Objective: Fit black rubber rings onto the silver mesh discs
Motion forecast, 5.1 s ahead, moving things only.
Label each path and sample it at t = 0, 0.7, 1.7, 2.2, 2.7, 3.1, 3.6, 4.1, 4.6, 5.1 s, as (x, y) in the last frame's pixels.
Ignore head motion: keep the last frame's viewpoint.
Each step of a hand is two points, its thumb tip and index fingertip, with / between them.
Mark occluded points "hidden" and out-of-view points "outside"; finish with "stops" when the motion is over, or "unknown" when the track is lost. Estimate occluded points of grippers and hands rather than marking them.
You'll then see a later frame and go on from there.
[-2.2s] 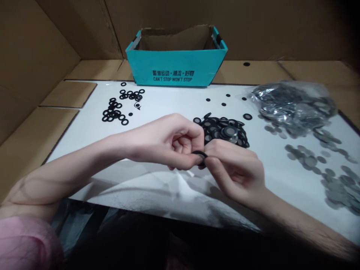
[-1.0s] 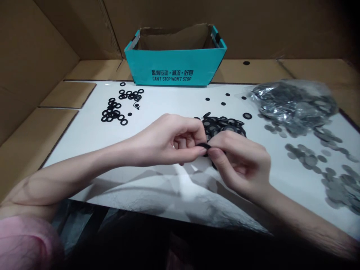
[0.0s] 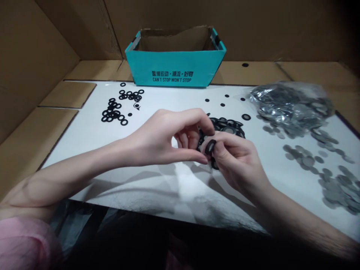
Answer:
black rubber ring with mesh disc: (210, 147) (201, 147) (215, 153) (207, 151) (208, 150) (212, 146) (209, 151) (227, 139) (237, 134) (227, 133)
left hand: (211, 163)/(209, 144) (199, 152)/(206, 149) (215, 166)/(220, 153) (210, 160)/(208, 152) (209, 161)/(216, 141) (205, 149)/(210, 133) (226, 161)/(210, 155) (161, 82)/(150, 104) (123, 103)/(117, 99) (121, 107)/(120, 100)
right hand: (211, 143)/(205, 155) (207, 147)/(206, 159) (214, 148)/(205, 163) (211, 155)/(196, 151) (207, 155)/(199, 145) (215, 143)/(201, 143) (216, 147)/(197, 156) (219, 146)/(215, 132) (230, 136)/(236, 130) (263, 137)/(260, 131)

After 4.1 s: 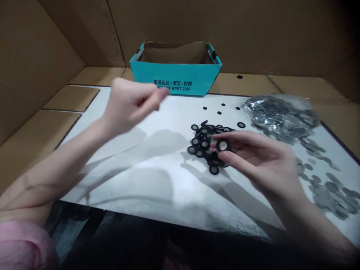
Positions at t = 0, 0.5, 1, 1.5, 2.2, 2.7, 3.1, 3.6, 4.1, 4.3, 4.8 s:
black rubber ring with mesh disc: (223, 146) (233, 141) (224, 140) hidden hidden hidden hidden hidden hidden hidden hidden
black rubber ring: hidden hidden hidden hidden (127, 102) (174, 130) (197, 155) (198, 153) (204, 155) (204, 157) (204, 152)
left hand: (165, 93)/(154, 112) (126, 108)/(119, 104) (123, 112)/(122, 105) (127, 110)/(121, 105) (133, 109)/(130, 104) (174, 133)/(172, 135) (198, 164)/(191, 160) (200, 157)/(194, 158) (213, 163)/(199, 160) (210, 161)/(199, 161) (211, 156)/(201, 152)
right hand: (216, 152)/(213, 139) (226, 143)/(231, 137) (256, 144)/(253, 139) (305, 161)/(309, 156) (287, 153)/(301, 151) unknown

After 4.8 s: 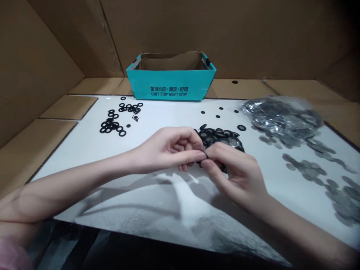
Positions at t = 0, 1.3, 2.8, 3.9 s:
black rubber ring: (204, 156) (198, 161) (204, 155) (209, 160)
silver mesh disc: (204, 156) (199, 163) (204, 155) (209, 160)
left hand: (211, 160)/(200, 156) (203, 169)/(193, 166) (208, 165)/(200, 157) (218, 176)/(210, 163)
right hand: (202, 159)/(205, 171) (202, 161)/(204, 175) (206, 153)/(206, 167) (208, 155)/(204, 171)

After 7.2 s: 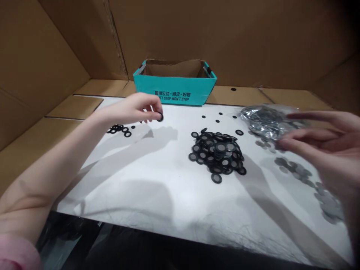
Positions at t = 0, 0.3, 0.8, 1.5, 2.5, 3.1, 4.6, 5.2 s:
black rubber ring: (160, 117) (194, 146) (201, 151) (207, 151) (207, 157) hidden (196, 140) (203, 153)
silver mesh disc: (279, 144) (212, 148) (204, 148) (208, 150) hidden hidden hidden (205, 152)
left hand: (160, 117)/(158, 117) (196, 150)/(189, 147) (206, 161)/(196, 153) (211, 151)/(203, 155) (206, 157)/(207, 159) (199, 166)/(218, 173) (187, 143)/(190, 150) (208, 153)/(202, 158)
right hand: (271, 137)/(283, 116) (210, 143)/(216, 128) (202, 142)/(219, 134) (204, 158)/(208, 172) (210, 159)/(206, 155) (201, 169)/(206, 159) (238, 111)/(235, 108) (202, 154)/(206, 164)

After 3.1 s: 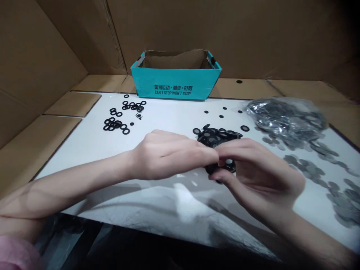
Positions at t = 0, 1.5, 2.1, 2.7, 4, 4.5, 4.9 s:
black rubber ring: hidden (198, 138) (206, 153) (202, 157) (200, 155) (205, 155) (201, 153)
silver mesh disc: hidden hidden (208, 151) (202, 158) (200, 157) (205, 156) (201, 154)
left hand: (202, 167)/(223, 176) (188, 141)/(191, 149) (211, 153)/(204, 158) (206, 159)/(194, 162) (205, 160)/(198, 161) (211, 161)/(201, 161) (205, 159)/(200, 161)
right hand: (204, 170)/(210, 161) (244, 105)/(242, 102) (205, 154)/(209, 164) (207, 157)/(209, 169) (203, 161)/(205, 169) (208, 157)/(209, 166) (204, 155)/(208, 167)

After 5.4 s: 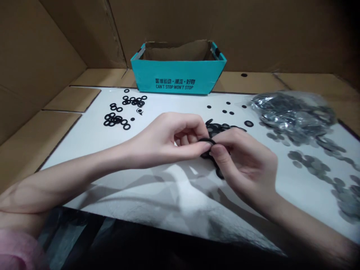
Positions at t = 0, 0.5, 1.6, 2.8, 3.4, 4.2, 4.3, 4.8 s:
black rubber ring: (206, 144) (201, 148) (205, 149) (207, 144) (205, 146) (210, 148) stops
left hand: (210, 146)/(204, 149) (203, 155)/(198, 155) (206, 156)/(202, 157) (207, 147)/(204, 150) (204, 153)/(200, 155) (215, 166)/(212, 147) (216, 161)/(211, 151) (224, 166)/(212, 150)

